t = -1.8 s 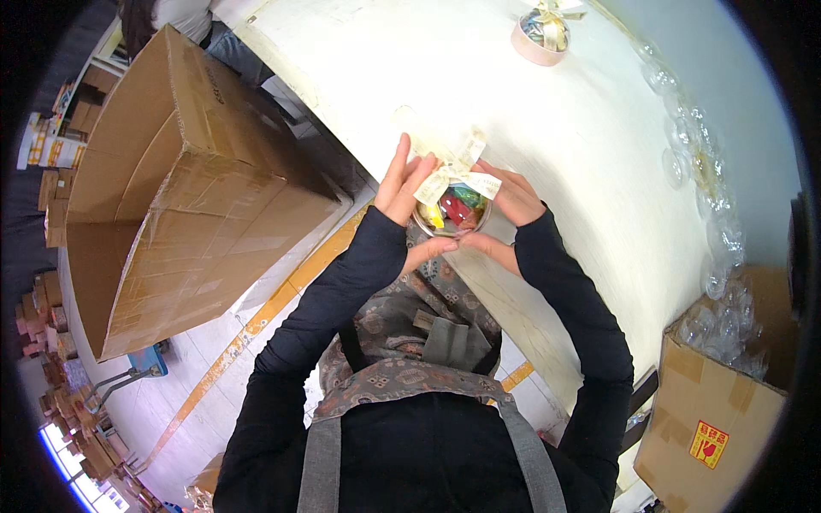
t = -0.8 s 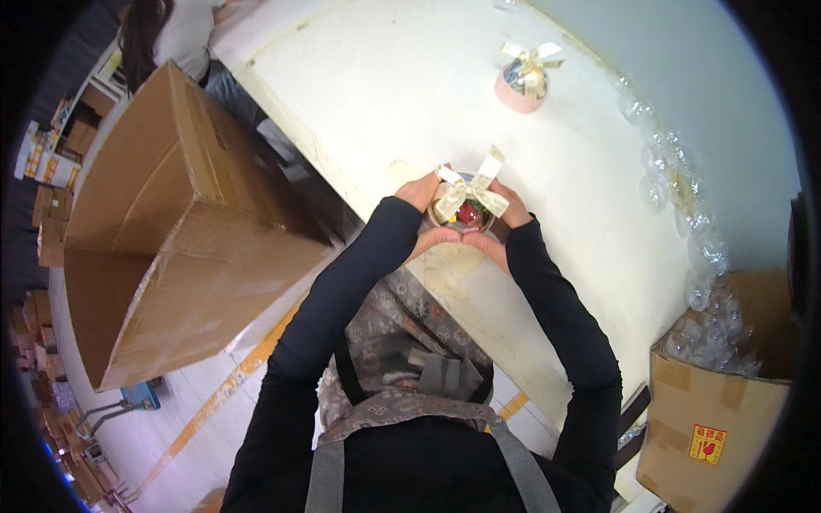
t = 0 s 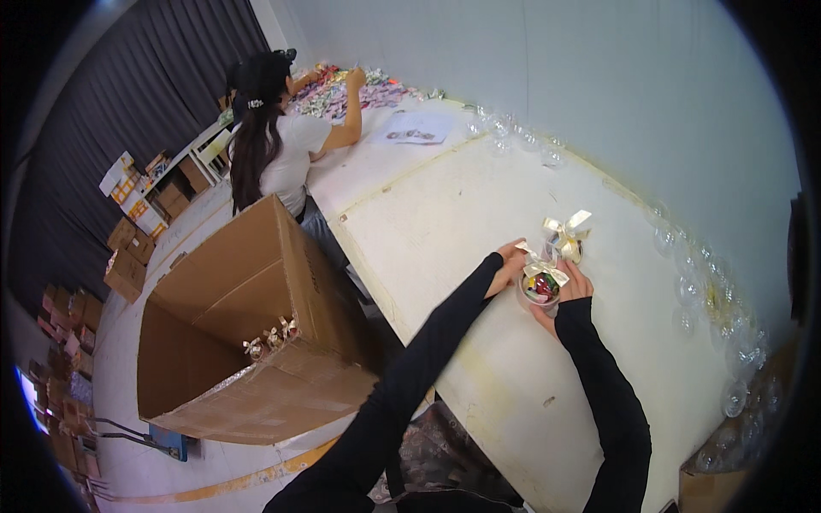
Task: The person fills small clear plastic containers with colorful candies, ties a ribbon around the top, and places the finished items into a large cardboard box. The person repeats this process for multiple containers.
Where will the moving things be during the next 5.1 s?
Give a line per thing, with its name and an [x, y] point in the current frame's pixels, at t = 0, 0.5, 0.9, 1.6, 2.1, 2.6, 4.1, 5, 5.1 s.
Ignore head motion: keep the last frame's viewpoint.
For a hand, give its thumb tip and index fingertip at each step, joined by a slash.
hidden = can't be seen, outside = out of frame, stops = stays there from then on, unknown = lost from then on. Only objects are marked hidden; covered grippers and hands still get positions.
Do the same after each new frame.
round candy container with cream bow, red and green candies: [541, 283] [556, 269] stops
left hand: [526, 258]/[523, 243] [542, 268]/[541, 248] [536, 267]/[538, 253] [535, 274]/[537, 256] stops
right hand: [538, 308]/[560, 264] [551, 291]/[576, 252] stops

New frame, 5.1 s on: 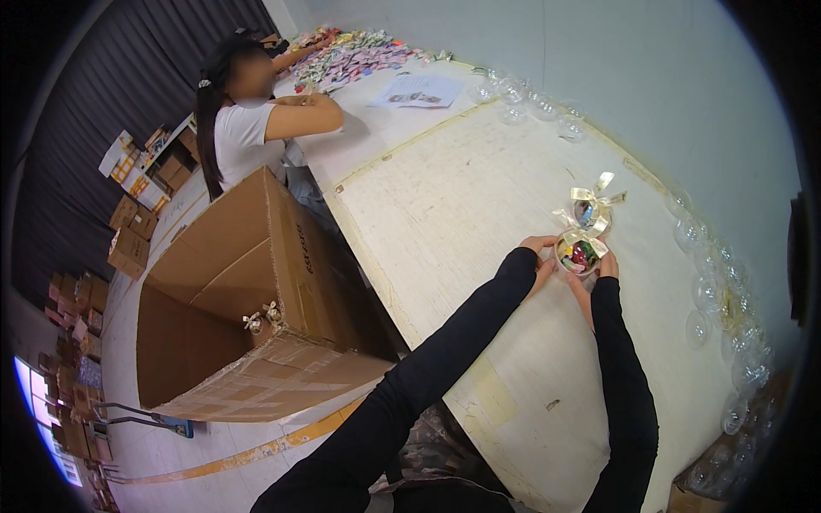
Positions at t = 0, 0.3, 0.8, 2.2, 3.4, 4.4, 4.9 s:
round candy container with cream bow, blue candies: hidden hidden hidden [419, 154] [514, 216] [536, 239] [500, 289]
left hand: [549, 262]/[554, 239] [550, 263]/[554, 240] [550, 262]/[554, 239] [549, 260]/[552, 238] [526, 230]/[504, 194] [547, 261]/[516, 212] [519, 311]/[483, 255]
right hand: [572, 277]/[600, 237] [572, 276]/[599, 236] [572, 276]/[599, 237] [573, 276]/[597, 237] [568, 272]/[591, 232] [566, 265]/[600, 232] [596, 233]/[597, 231]

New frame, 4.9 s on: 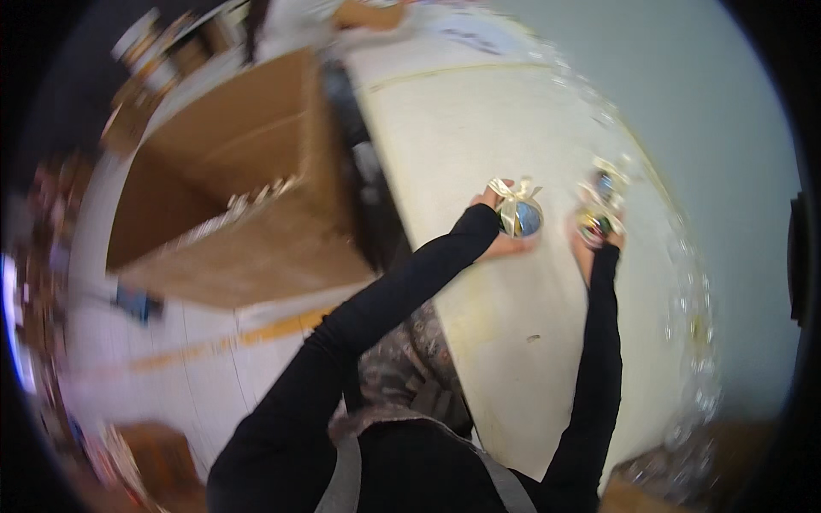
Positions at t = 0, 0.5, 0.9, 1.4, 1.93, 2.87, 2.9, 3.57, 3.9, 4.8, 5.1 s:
round candy container with cream bow, red and green candies: [594, 226] [619, 272] [611, 298] [548, 212] [346, 45] [258, 251] [255, 252] hidden hidden [250, 237] [250, 237]
round pink candy container with cream bow: [605, 183] [605, 183] [605, 183] hidden hidden hidden hidden [649, 226] [463, 104] [256, 268] [266, 268]
round candy container with cream bow, blue candies: [520, 215] [172, 148] [213, 223] [258, 223] [254, 230] [246, 216] stops
left hand: [527, 244]/[507, 186] [187, 172]/[175, 123] [222, 222]/[205, 217] [261, 230]/[255, 223] [242, 227]/[241, 225] [258, 259]/[263, 256] [260, 260]/[264, 257] [247, 242]/[246, 240] [244, 175]/[253, 177] [262, 272]/[263, 273] [280, 266]/[275, 267]
right hand: [602, 216]/[601, 217] [614, 259]/[621, 256] [604, 276]/[617, 273] [506, 333]/[540, 323] [317, 183]/[341, 158] [311, 254]/[308, 240] [312, 248]/[308, 234] [642, 191]/[647, 206] [413, 115]/[418, 105] [330, 173]/[318, 159] [332, 179]/[328, 166]

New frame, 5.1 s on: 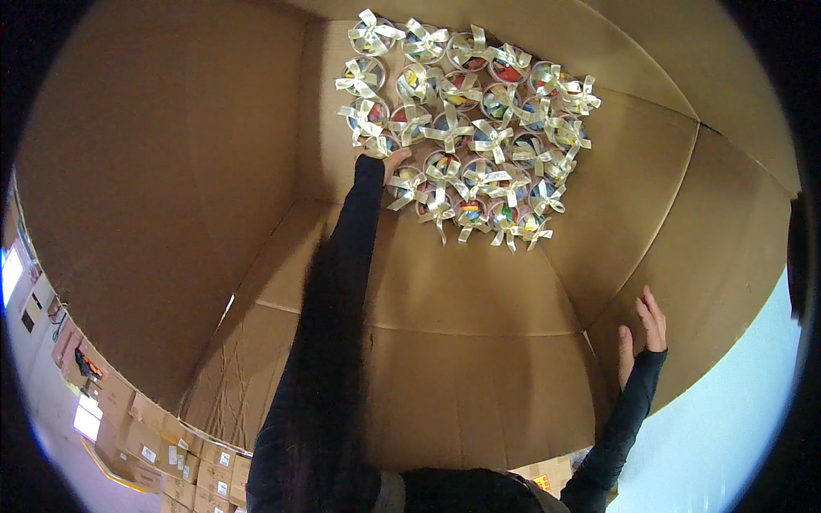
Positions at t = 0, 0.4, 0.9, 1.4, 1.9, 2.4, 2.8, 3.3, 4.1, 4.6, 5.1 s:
round pink candy container with cream bow: [381, 151] [390, 149] [391, 150] [404, 161] [407, 159] [407, 159] [407, 159] [407, 159] hidden hidden hidden
round candy container with cream bow: [408, 185] [408, 185] [411, 188] [404, 204] [402, 197] [401, 197] [402, 202] [402, 202] [402, 202] hidden hidden
left hand: [401, 149]/[384, 134] [410, 152]/[380, 133] [414, 167]/[365, 141] [398, 148]/[388, 143] [416, 209]/[384, 176] [413, 177]/[388, 152] [393, 147]/[371, 129] [320, 405]/[280, 391] [500, 305]/[496, 298] [568, 298]/[568, 287] [571, 380]/[577, 375]
right hand: [625, 329]/[637, 302] [605, 349]/[616, 320] [597, 356]/[610, 322] [604, 362]/[614, 331] [601, 366]/[612, 330] [585, 374]/[603, 335] [590, 376]/[613, 342] [600, 424]/[605, 428] [592, 393]/[595, 392] [598, 381]/[598, 383] [605, 381]/[607, 386]

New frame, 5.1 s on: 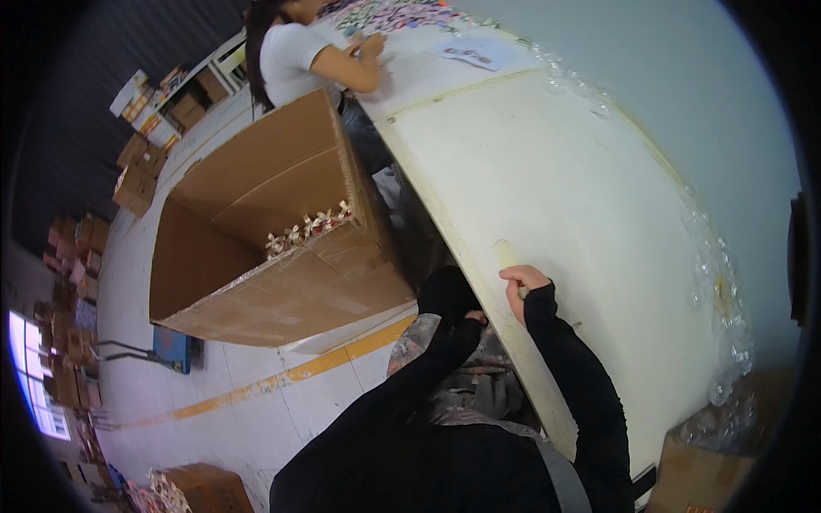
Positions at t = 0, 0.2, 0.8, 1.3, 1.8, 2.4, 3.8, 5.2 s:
clear plastic dome lid: hidden hidden hidden hidden hidden [747, 347] [621, 211] [652, 233]
left hand: [489, 325]/[483, 312] [465, 307]/[457, 305] [520, 184]/[522, 190] [532, 189]/[528, 201] [536, 191]/[526, 207] [536, 190]/[531, 201] [582, 237]/[575, 208] [598, 263]/[601, 227]
right hand: [511, 279]/[506, 275] [519, 290]/[522, 295] [536, 289]/[544, 294] [532, 292]/[542, 297] [527, 295]/[535, 296] [735, 332]/[751, 346] [607, 243]/[598, 244] [637, 248]/[623, 259]

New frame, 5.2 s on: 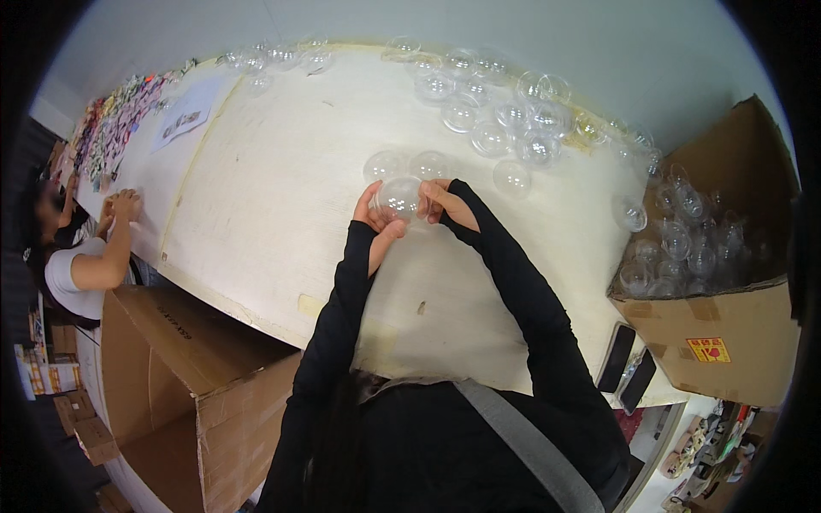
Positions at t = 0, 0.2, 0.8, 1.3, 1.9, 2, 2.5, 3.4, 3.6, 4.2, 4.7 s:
round pink candy container with cream bow, red and yellow candies: hidden hidden [198, 172] [198, 172] [262, 150] [262, 150] [273, 156] stops
clear plastic dome lid: [402, 200] [399, 211] [385, 215] [356, 207] [356, 207] [356, 207] [356, 207] [357, 209] [338, 206] [343, 196] [356, 237]
clear plastic dome lid: hidden hidden [441, 213] [470, 184] stops
clear plastic dome lid: hidden hidden hidden hidden hidden hidden hidden [432, 95] [432, 95] [388, 163] [418, 248]
left hand: [401, 226]/[380, 185] [414, 227]/[389, 183] [408, 225]/[389, 186] [248, 194]/[213, 207] [299, 154]/[256, 140] [297, 155]/[252, 143] [286, 207]/[247, 199] [346, 222]/[308, 192] [363, 218]/[317, 185] [373, 208]/[330, 172] [378, 258]/[347, 215]
right hand: [425, 183]/[421, 202] [417, 195]/[418, 210] [431, 219]/[435, 193] [396, 225]/[391, 191] [402, 217]/[399, 182] [399, 218]/[398, 182] [397, 209]/[397, 182] [377, 200]/[373, 205] [387, 131]/[389, 122] [395, 158]/[392, 166] [428, 216]/[432, 195]

